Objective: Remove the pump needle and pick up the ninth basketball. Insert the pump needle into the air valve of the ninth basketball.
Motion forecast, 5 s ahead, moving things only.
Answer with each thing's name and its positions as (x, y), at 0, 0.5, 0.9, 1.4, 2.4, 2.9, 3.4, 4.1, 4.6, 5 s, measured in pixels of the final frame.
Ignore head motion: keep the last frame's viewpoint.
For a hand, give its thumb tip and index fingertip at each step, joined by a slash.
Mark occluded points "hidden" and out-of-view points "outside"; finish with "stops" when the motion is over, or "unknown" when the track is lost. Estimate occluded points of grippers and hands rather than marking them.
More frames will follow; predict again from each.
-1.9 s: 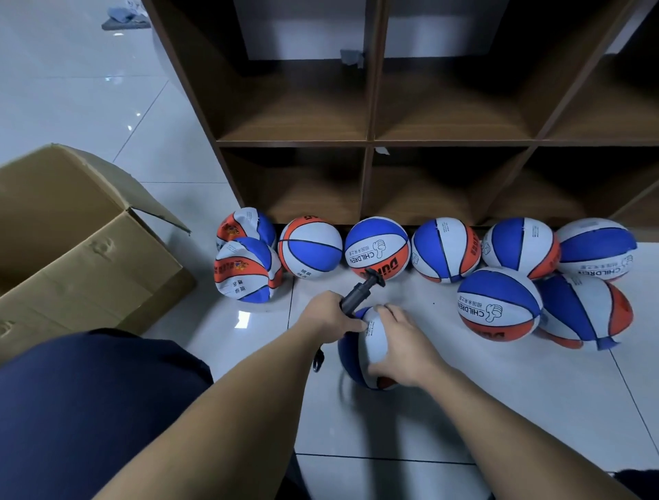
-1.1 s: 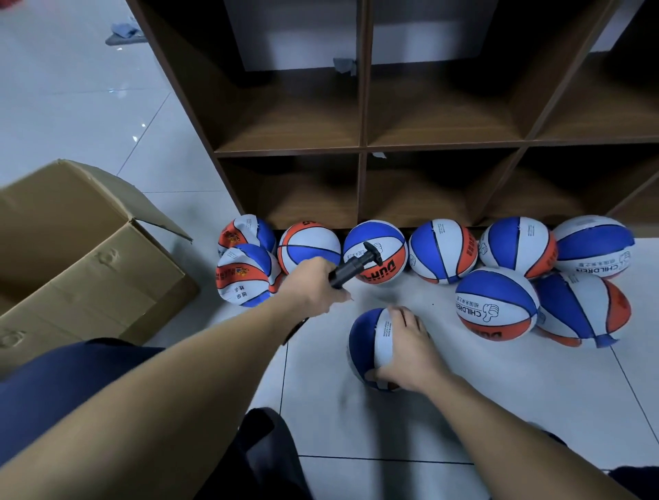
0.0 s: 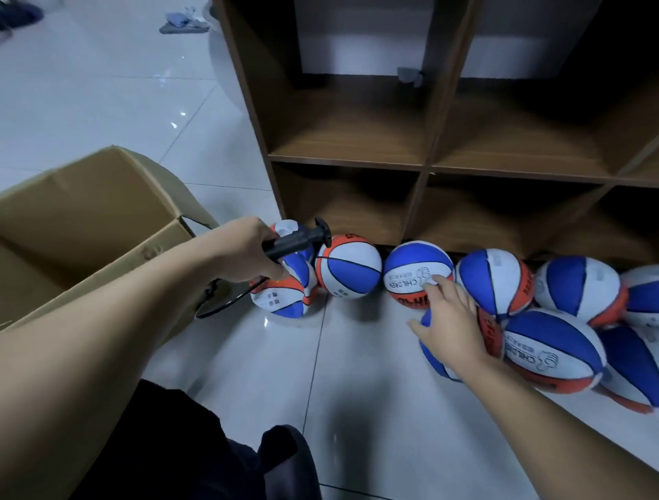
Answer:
black hand pump with hose: (280, 246) (221, 239) (219, 238) (308, 220) (394, 261) (394, 264) (392, 261) (397, 276) (392, 269) (393, 279)
blue, white and orange basketball: (282, 289) (271, 279) (268, 291) (341, 304) (433, 347) (428, 346) (428, 344) (432, 350) (435, 356) (432, 359)
left hand: (281, 274)/(266, 268) (223, 266)/(213, 259) (223, 263)/(210, 260) (310, 246)/(299, 241) (411, 292)/(394, 282) (406, 292)/(392, 283) (403, 289)/(390, 278) (398, 303)/(394, 294) (396, 294)/(384, 287) (395, 303)/(383, 297)
right hand: (409, 323)/(426, 287) (273, 280)/(288, 243) (269, 292)/(280, 268) (328, 294)/(356, 281) (406, 307)/(445, 322) (399, 305)/(432, 315) (398, 304)/(432, 316) (389, 313)/(427, 322) (391, 313)/(420, 321) (383, 320)/(414, 326)

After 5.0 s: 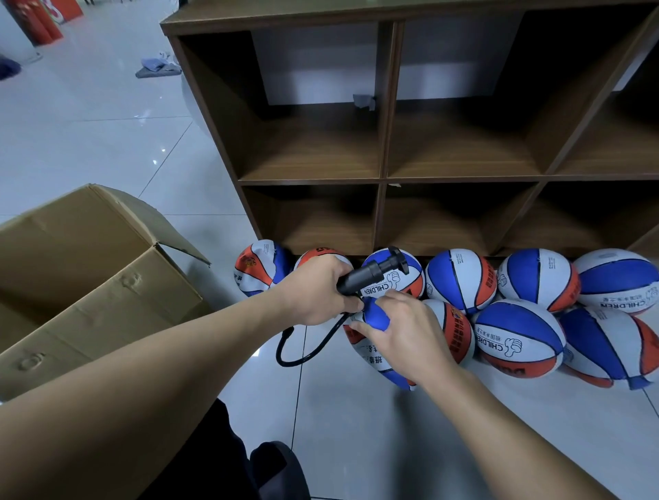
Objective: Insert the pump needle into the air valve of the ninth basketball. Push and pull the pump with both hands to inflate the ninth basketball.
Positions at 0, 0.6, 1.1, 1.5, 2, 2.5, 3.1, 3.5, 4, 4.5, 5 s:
black hand pump with hose: (353, 280) (343, 290) (334, 308) (348, 321) (347, 324) (354, 335) (360, 342) (346, 318) (354, 330) (361, 332) (348, 317)
blue, white and orange basketball: (382, 342) (364, 360) (363, 405) (359, 375) stops
left hand: (357, 302)/(345, 297) (348, 312)/(339, 309) (333, 327)/(318, 322) (345, 341)/(332, 333) (331, 343)/(320, 334) (352, 344)/(331, 338) (361, 351)/(339, 344) (333, 329)/(315, 323) (350, 334)/(329, 332) (360, 339)/(341, 335) (339, 322)/(317, 320)
right hand: (349, 320)/(379, 322) (339, 332)/(366, 336) (348, 380)/(362, 377) (391, 286)/(373, 314) (421, 288)/(428, 312) (401, 294)/(427, 324) (386, 293)/(401, 328) (428, 306)/(445, 319) (392, 309)/(417, 326) (382, 313)/(404, 327) (416, 302)/(446, 319)

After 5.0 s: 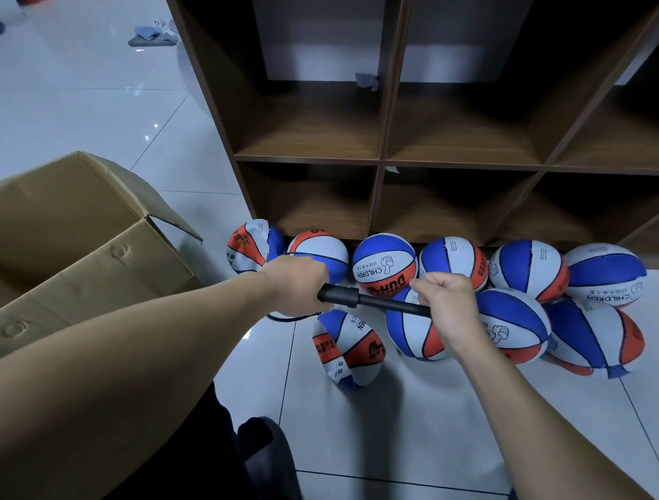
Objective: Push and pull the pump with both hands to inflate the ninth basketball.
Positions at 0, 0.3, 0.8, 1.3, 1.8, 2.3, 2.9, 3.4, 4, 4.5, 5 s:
black hand pump with hose: (341, 296) (346, 305) (353, 312) (346, 296) (347, 303) (353, 309) (345, 295) (351, 306) (356, 302) (347, 298) (353, 307)
left hand: (331, 301)/(310, 298) (336, 307)/(317, 307) (355, 319)/(335, 314) (331, 303)/(313, 298) (345, 305)/(324, 303) (355, 316)/(335, 309) (335, 300)/(313, 298) (346, 307)/(326, 305) (347, 308)/(331, 305) (336, 303)/(318, 299) (355, 312)/(330, 308)
right hand: (410, 284)/(438, 301) (385, 289)/(412, 307) (375, 293)/(398, 308) (422, 288)/(447, 303) (386, 283)/(409, 304) (374, 286)/(398, 305) (407, 274)/(432, 295) (380, 281)/(402, 303) (387, 277)/(412, 298) (400, 274)/(431, 293) (373, 274)/(398, 298)

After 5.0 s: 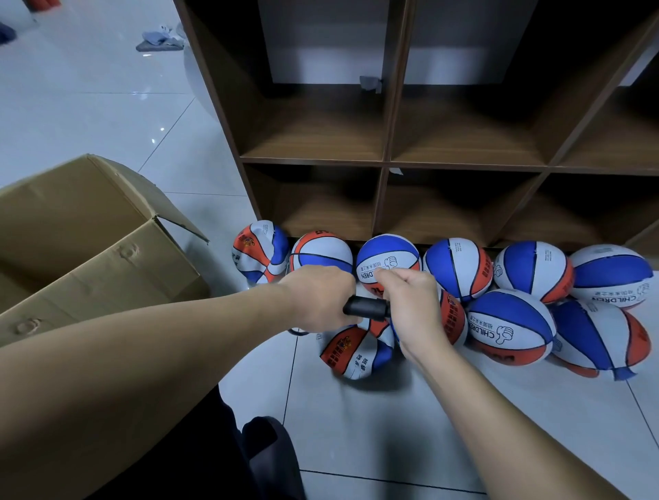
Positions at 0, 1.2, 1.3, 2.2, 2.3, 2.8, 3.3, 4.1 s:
black hand pump with hose: (356, 306) (358, 298) (359, 300) (352, 291) (353, 293) (356, 303) (362, 304) (355, 300)
left hand: (358, 312)/(333, 308) (352, 300)/(332, 300) (353, 301)/(335, 300) (334, 297)/(315, 295) (338, 299)/(319, 297) (353, 306)/(332, 302) (362, 312)/(339, 306) (351, 301)/(329, 301)
right hand: (377, 274)/(401, 298) (399, 268)/(425, 286) (393, 270)/(418, 288) (437, 271)/(462, 295) (432, 272)/(457, 295) (395, 274)/(416, 297) (389, 274)/(410, 294) (402, 281)/(425, 296)

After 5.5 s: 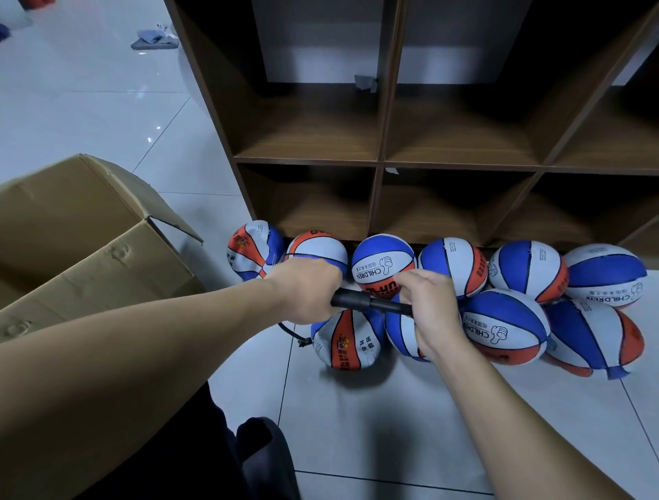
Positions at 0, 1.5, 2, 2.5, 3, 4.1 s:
black hand pump with hose: (349, 299) (348, 305) (355, 311) (348, 303) stops
left hand: (338, 298)/(318, 298) (333, 306)/(317, 306) (347, 310)/(334, 309) (331, 307)/(318, 305) (335, 312)/(320, 310) (331, 307)/(321, 307)
right hand: (394, 279)/(420, 291) (394, 279)/(421, 297) (376, 282)/(396, 304) (395, 284)/(417, 298) (398, 278)/(427, 294) (401, 284)/(425, 304)

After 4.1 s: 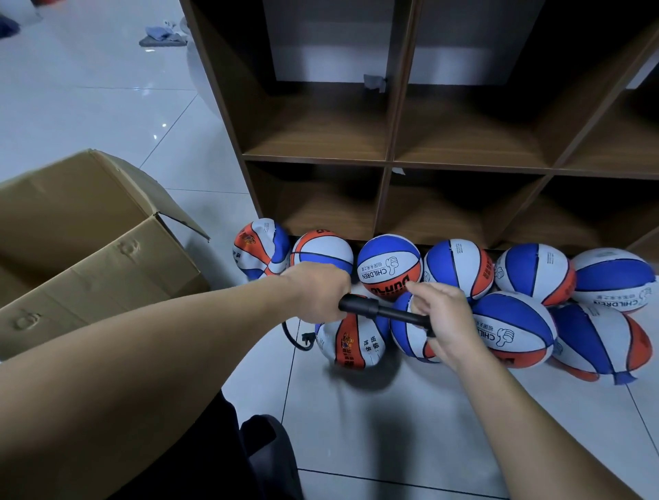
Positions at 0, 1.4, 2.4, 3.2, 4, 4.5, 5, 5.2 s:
left hand: (338, 306)/(327, 306) (357, 311)/(344, 311) (344, 305)/(332, 304) (327, 298)/(318, 299) (343, 302)/(341, 302) (347, 308)/(342, 308) (329, 296)/(319, 298) (338, 300)/(329, 302)
right hand: (408, 285)/(432, 305) (393, 279)/(421, 301) (395, 282)/(417, 299) (418, 285)/(440, 300) (397, 294)/(415, 300) (400, 296)/(414, 306) (417, 293)/(436, 300) (404, 292)/(424, 299)

